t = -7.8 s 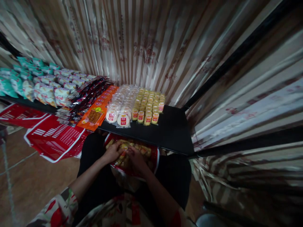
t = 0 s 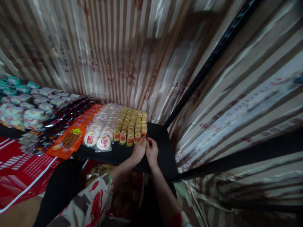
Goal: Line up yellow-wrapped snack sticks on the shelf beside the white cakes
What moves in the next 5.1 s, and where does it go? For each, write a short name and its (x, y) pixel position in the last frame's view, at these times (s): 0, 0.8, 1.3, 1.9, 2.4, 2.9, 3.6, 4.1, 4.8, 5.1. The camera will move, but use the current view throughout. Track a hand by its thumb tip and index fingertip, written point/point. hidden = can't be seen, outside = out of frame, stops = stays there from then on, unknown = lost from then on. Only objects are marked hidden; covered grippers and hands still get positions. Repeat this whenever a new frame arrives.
yellow-wrapped snack stick: hidden hidden hidden (103, 173) (108, 181) (124, 178) (149, 147) (146, 136) (143, 137) (143, 137)
left hand: (145, 139)/(148, 138) (106, 177)/(109, 176) (95, 179)/(99, 175) (101, 177)/(103, 170) (101, 186)/(107, 177) (120, 181)/(126, 168) (145, 154)/(147, 147) (147, 147)/(147, 141) (142, 148)/(145, 143) (138, 149)/(140, 142)
right hand: (147, 141)/(147, 139) (112, 183)/(108, 179) (107, 183)/(104, 176) (110, 177)/(107, 173) (113, 185)/(114, 174) (126, 183)/(124, 175) (148, 152)/(148, 147) (146, 142)/(147, 137) (145, 140)/(146, 137) (144, 139)/(145, 137)

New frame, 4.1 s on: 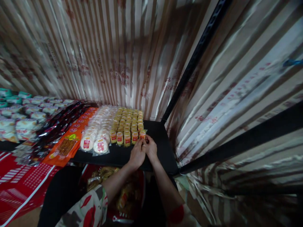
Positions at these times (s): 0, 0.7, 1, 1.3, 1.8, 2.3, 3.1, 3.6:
left hand: (144, 146)/(144, 140) (140, 147)/(142, 141) (135, 148)/(137, 141) (135, 148)/(136, 141) (134, 149)/(136, 141) (127, 167)/(133, 165) (93, 185)/(96, 182) (98, 184)/(100, 173)
right hand: (144, 140)/(144, 136) (142, 138)/(143, 135) (141, 138)/(142, 136) (141, 138)/(142, 135) (140, 138)/(140, 135) (139, 146)/(141, 140) (104, 185)/(100, 185) (109, 184)/(106, 181)

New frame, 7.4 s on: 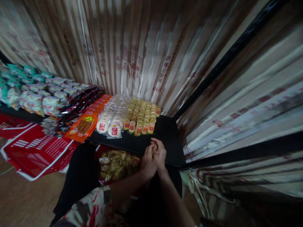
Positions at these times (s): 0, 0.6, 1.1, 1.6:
left hand: (155, 152)/(156, 145) (112, 160)/(113, 157) (107, 158)/(110, 156) (117, 167)/(123, 165)
right hand: (155, 146)/(151, 140) (119, 165)/(115, 164) (118, 167)/(115, 165) unknown

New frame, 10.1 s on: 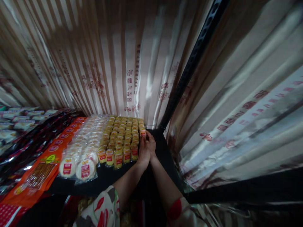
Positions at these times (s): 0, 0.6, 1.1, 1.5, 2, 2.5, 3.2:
yellow-wrapped snack stick: hidden hidden hidden hidden hidden outside (115, 213)
right hand: (145, 138)/(144, 132) (144, 139)/(142, 135) (146, 145)/(145, 138) (140, 177)/(137, 166) outside/(91, 222) outside (118, 219)/(115, 205)

